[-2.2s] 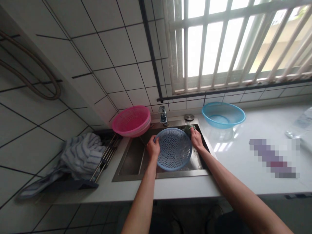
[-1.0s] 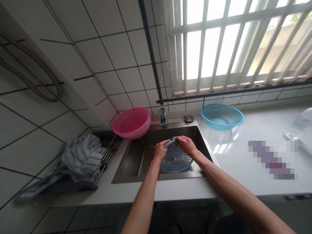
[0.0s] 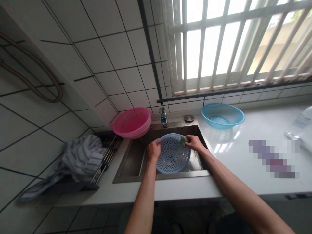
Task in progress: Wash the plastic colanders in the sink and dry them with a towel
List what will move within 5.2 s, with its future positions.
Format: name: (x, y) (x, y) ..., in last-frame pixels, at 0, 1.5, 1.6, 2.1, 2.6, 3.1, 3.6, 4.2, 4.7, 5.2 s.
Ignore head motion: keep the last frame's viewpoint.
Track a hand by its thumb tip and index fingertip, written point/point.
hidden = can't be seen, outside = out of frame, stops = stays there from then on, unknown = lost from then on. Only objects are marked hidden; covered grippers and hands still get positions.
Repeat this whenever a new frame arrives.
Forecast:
small green scrubbing cloth: (184, 140) (175, 141) (175, 140) (185, 137) (180, 140) (179, 139) (182, 142) (180, 144) (185, 141) (180, 143)
left hand: (161, 140)/(161, 138) (169, 143)/(173, 141) (168, 143)/(172, 140) (162, 140)/(162, 136) (170, 141)/(171, 139) (169, 141)/(170, 139) (168, 141)/(170, 140) (169, 141)/(168, 140) (162, 140)/(161, 137) (172, 142)/(173, 142)
right hand: (185, 143)/(183, 140) (176, 142)/(173, 139) (176, 141)/(173, 139) (185, 136)/(184, 135) (180, 140)/(178, 139) (179, 140)/(178, 141) (181, 144)/(182, 143) (178, 143)/(181, 143) (184, 142)/(185, 142) (180, 145)/(180, 144)

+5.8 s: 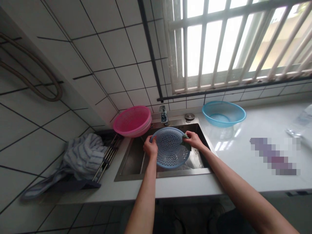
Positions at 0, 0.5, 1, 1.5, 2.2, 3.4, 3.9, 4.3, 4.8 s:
gray-blue plastic colander: (170, 148) (175, 155) (173, 154) (171, 152) (170, 156) (169, 150) (174, 149) (170, 153) (174, 147)
small green scrubbing cloth: (186, 140) (182, 140) (188, 132) (182, 136) (179, 143) (181, 137) (180, 136) (178, 138) (181, 136)
left hand: (155, 137)/(154, 137) (166, 140)/(169, 137) (162, 140)/(164, 137) (158, 140)/(159, 137) (173, 141)/(173, 140) (155, 136)/(155, 136) (171, 140)/(171, 134) (164, 137)/(165, 136) (165, 138)/(164, 133)
right hand: (184, 140)/(186, 140) (181, 143)/(183, 141) (192, 127)/(191, 128) (183, 139)/(183, 138) (178, 145)/(178, 142) (180, 140)/(182, 139) (180, 140)/(181, 139) (177, 142)/(178, 140) (181, 140)/(182, 139)

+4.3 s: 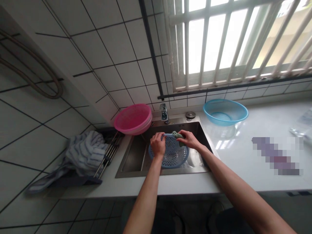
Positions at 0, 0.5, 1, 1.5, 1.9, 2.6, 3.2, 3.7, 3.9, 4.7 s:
gray-blue plastic colander: (170, 151) (174, 145) (172, 149) (171, 150) (172, 153) (169, 145) (172, 151) (170, 146) (170, 144) (173, 150)
small green scrubbing cloth: (178, 136) (182, 134) (177, 134) (182, 135) (178, 137) (184, 134) (178, 136) (184, 134) (185, 133) (182, 136)
left hand: (164, 135)/(165, 134) (165, 136)/(164, 131) (166, 135)/(169, 133) (158, 137)/(158, 133) (171, 137)/(172, 136) (153, 136)/(152, 133) (167, 136)/(169, 134) (155, 135)/(154, 133) (159, 135)/(156, 130) (163, 136)/(163, 134)
right hand: (177, 140)/(179, 138) (181, 138)/(182, 137) (178, 139)/(178, 137) (181, 139)/(182, 138) (179, 141)/(179, 139) (182, 138)/(183, 137) (179, 140)/(180, 138) (184, 137)/(184, 136) (185, 136)/(185, 135) (182, 139)/(182, 138)

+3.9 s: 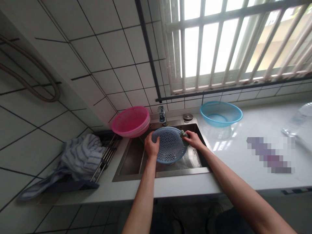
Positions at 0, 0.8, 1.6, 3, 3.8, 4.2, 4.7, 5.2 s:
gray-blue plastic colander: (168, 146) (172, 152) (172, 153) (167, 146) (168, 150) (169, 149) (165, 137) (171, 148)
small green scrubbing cloth: (183, 135) (180, 138) (175, 140) (180, 134) (179, 138) (182, 134) (187, 132) (184, 134)
left hand: (157, 137)/(154, 132) (161, 138)/(161, 136) (168, 141)/(173, 136) (152, 137)/(152, 135) (157, 137)/(157, 134) (153, 139)/(153, 137) (152, 140)/(151, 139) (158, 141)/(153, 135)
right hand: (183, 138)/(183, 137) (180, 140)/(180, 140) (176, 142)/(176, 142) (181, 139)/(181, 138) (179, 141)/(180, 140) (182, 133)/(182, 134) (188, 128)/(186, 129) (184, 138)/(184, 135)

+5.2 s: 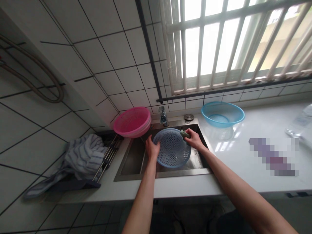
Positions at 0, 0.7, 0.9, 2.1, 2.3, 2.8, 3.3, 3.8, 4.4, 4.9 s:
gray-blue plastic colander: (172, 148) (174, 156) (172, 156) (171, 151) (170, 150) (173, 151) (171, 151) (173, 150) (173, 151) (177, 154)
small green scrubbing cloth: (185, 135) (177, 141) (177, 141) (177, 141) (177, 140) (180, 140) (177, 140) (182, 138) stops
left hand: (159, 141)/(154, 135) (169, 140)/(171, 138) (170, 140)/(172, 139) (167, 140)/(170, 137) (163, 139)/(166, 136) (165, 140)/(166, 135) (165, 138)/(168, 137) (161, 139)/(160, 134) (166, 138)/(167, 137) (168, 140)/(168, 135)
right hand: (185, 138)/(185, 136) (178, 142)/(177, 140) (179, 142)/(177, 141) (179, 144)/(181, 144) (179, 143)/(180, 142) (182, 142)/(183, 142) (180, 142)/(181, 142) (184, 141)/(185, 141) stops

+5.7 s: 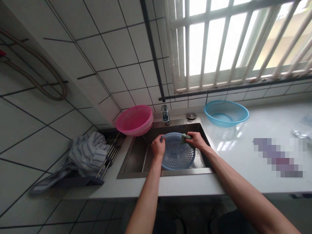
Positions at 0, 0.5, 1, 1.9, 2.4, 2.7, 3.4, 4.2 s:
small green scrubbing cloth: (186, 138) (180, 142) (182, 138) (185, 137) (180, 140) (180, 139) (179, 140) (181, 138)
left hand: (164, 137)/(165, 135) (172, 139)/(174, 138) (164, 137)/(165, 135) (163, 140)/(163, 136) (175, 140)/(176, 138) (169, 137)/(171, 136) (174, 140)/(175, 139) (172, 138)/(174, 136)
right hand: (185, 139)/(188, 140) (182, 143)/(184, 144) (182, 139)/(184, 140) (185, 139)/(185, 137) (182, 142)/(180, 139) (182, 142)/(182, 140) (181, 143)/(181, 142) (183, 141)/(182, 140)

